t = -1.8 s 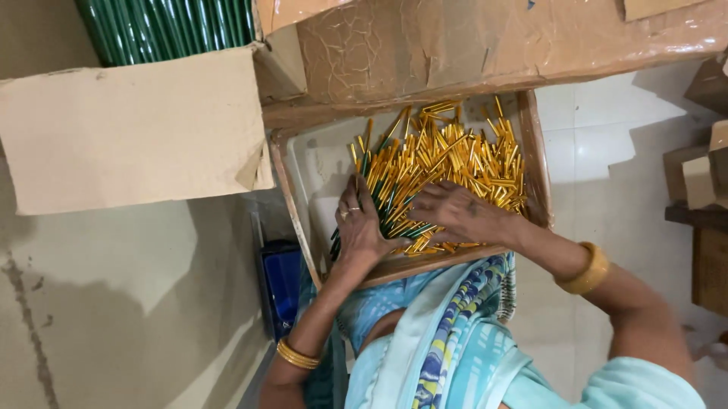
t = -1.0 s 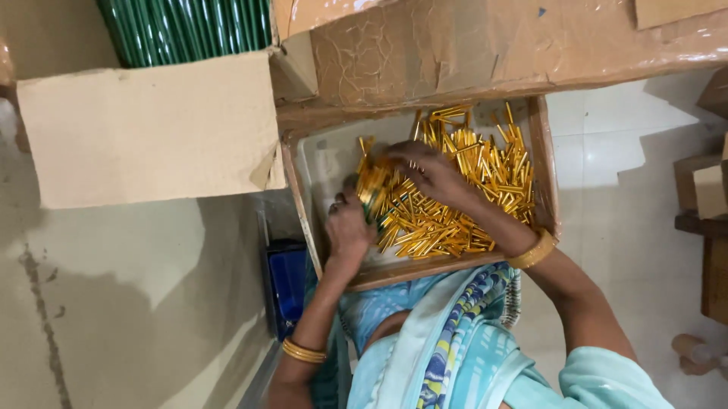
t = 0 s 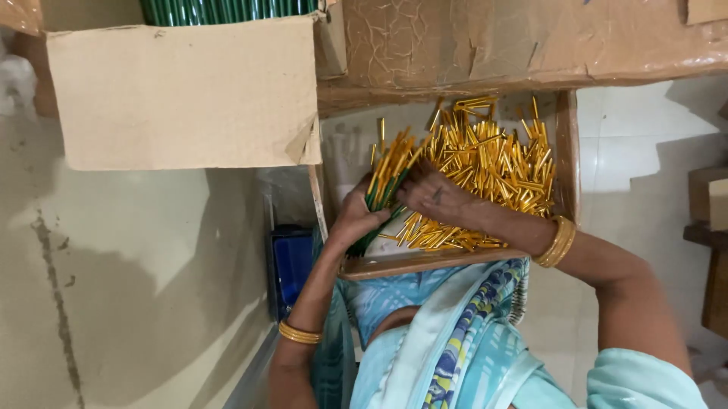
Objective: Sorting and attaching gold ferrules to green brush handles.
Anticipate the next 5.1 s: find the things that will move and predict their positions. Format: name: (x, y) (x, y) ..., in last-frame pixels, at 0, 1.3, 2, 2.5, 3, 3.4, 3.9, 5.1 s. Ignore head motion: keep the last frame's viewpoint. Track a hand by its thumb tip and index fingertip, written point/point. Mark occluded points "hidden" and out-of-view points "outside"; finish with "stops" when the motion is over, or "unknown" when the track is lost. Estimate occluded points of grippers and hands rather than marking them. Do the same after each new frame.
bunch of green brushes with gold ferrules: (384, 191) (357, 194) (388, 194) (409, 198) (404, 201) (413, 204) (423, 206) (421, 205)
left hand: (387, 211)/(384, 178) (374, 203)/(370, 185) (399, 205)/(396, 182) (428, 213)/(423, 197) (421, 205)/(414, 188) (426, 212)/(419, 192) (440, 220)/(432, 194) (423, 217)/(417, 204)
right hand: (408, 201)/(410, 192) (422, 216)/(410, 199) (399, 220)/(398, 194) (443, 192)/(433, 186) (461, 164)/(457, 171) (441, 194)/(434, 194) (439, 198)/(436, 188) (463, 188)/(454, 198)

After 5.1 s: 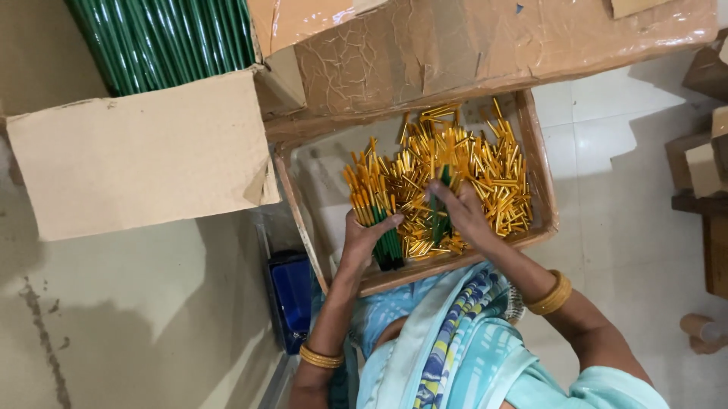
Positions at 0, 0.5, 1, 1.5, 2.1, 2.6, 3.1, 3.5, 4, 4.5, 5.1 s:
left hand: (399, 218)/(392, 206) (395, 219)/(388, 208) (399, 219)/(390, 199) (399, 222)/(394, 203) (397, 227)/(390, 205) (390, 228)/(391, 211) (392, 224)/(385, 201) (389, 218)/(382, 200) (387, 214)/(384, 203) (383, 213)/(382, 201) (389, 207)/(391, 192)
right hand: (433, 185)/(427, 196) (433, 184)/(428, 192) (413, 198)/(407, 199) (408, 206)/(410, 199) (403, 212)/(403, 197) (402, 225)/(398, 209) (401, 226)/(397, 207) (398, 219)/(396, 202) (398, 223)/(397, 212) (405, 216)/(405, 210) (393, 243)/(392, 209)

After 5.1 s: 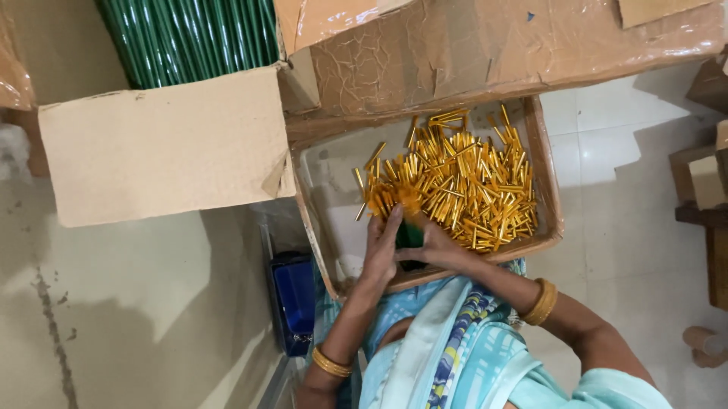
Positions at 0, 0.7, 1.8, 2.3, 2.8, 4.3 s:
bunch of green brushes with gold ferrules: (400, 220) (457, 189) outside outside (489, 121) (182, 28)
large open cardboard box of brushes: (176, 82) (176, 82) (176, 82) (176, 82) (176, 82) (147, 1)
left hand: (396, 212)/(398, 198) (375, 188)/(410, 176) unknown
right hand: (399, 249)/(399, 215) (416, 217)/(430, 172) (464, 33)/outside (464, 51)/(469, 16) (492, 100)/(492, 83) (177, 80)/(178, 9)

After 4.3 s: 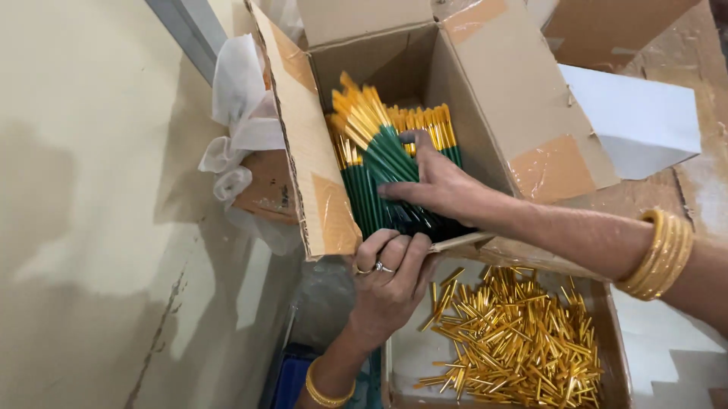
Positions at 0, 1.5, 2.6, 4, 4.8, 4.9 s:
bunch of green brushes with gold ferrules: (384, 153) (352, 118) stops
large open cardboard box of brushes: (398, 142) (339, 95) (316, 104) (311, 100) stops
white box: (631, 119) (604, 181) (619, 186) stops
small cardboard box of green handles: (609, 28) (609, 28) (622, 44) (618, 46) (601, 53) (575, 88)
bunch of bare green brush handles: hidden hidden hidden (608, 47) outside outside
left hand: (434, 254)/(425, 237) (358, 190)/(335, 172) (344, 204)/(315, 190) (563, 90)/(571, 83) (578, 85)/(592, 38) (577, 84)/(588, 40)
right hand: (389, 191)/(396, 145) (627, 229)/(582, 140) (640, 51)/(638, 45) (599, 57)/(604, 6) unknown

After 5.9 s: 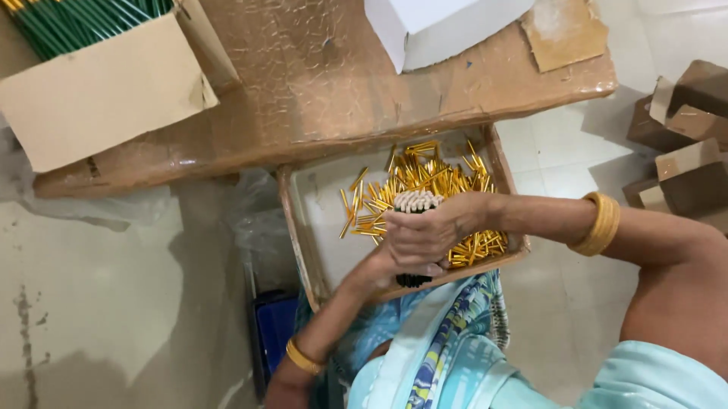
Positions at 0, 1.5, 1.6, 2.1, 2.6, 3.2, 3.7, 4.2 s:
bunch of bare green brush handles: (416, 236) (410, 227) (406, 213) (373, 80) (386, 89) (381, 92) (502, 65) (554, 40)
left hand: (426, 263)/(438, 249) (393, 243)/(406, 230) (361, 213)/(391, 190) (378, 130)/(326, 51) (401, 121)/(396, 92) (392, 130)/(384, 110) (503, 367)/(559, 366) (590, 316)/(617, 312)
right hand: (410, 236)/(394, 234) (412, 263)/(373, 233) (399, 219)/(385, 198) (345, 99)/(350, 76) (365, 118)/(370, 98) (350, 96)/(366, 82) (479, 51)/(503, 39) (532, 24)/(569, 16)

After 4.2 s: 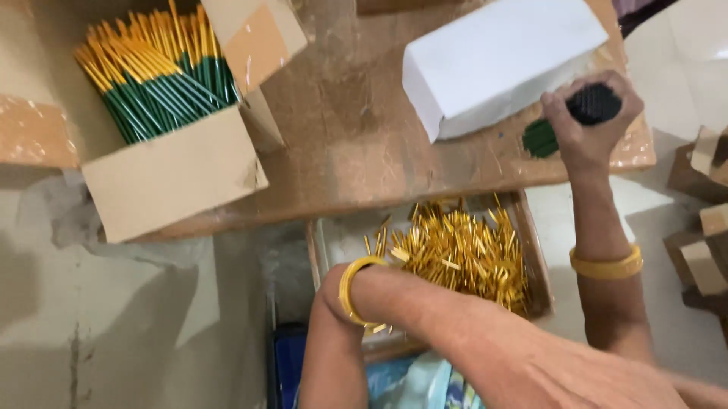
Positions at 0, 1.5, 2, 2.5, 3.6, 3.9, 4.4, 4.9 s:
white box: (503, 62) (331, 65) (425, 90) (474, 70) (471, 71) (404, 135) stops
bunch of bare green brush handles: (571, 119) (538, 97) (569, 86) (602, 75) (673, 104) (714, 208) (426, 339) (411, 361)
left hand: (617, 405)/(645, 404) (339, 196)/(299, 186) (321, 197)/(339, 178) (374, 154)/(359, 93) (444, 158)/(417, 90) (478, 211)/(446, 172) (436, 344)/(451, 326) (434, 384)/(432, 370)
right hand: (549, 104)/(585, 99) (505, 86)/(526, 81) (499, 115)/(536, 71) (609, 46)/(619, 33) (654, 78)/(675, 89) (705, 181)/outside (453, 371)/(443, 366) (374, 348)/(348, 347)

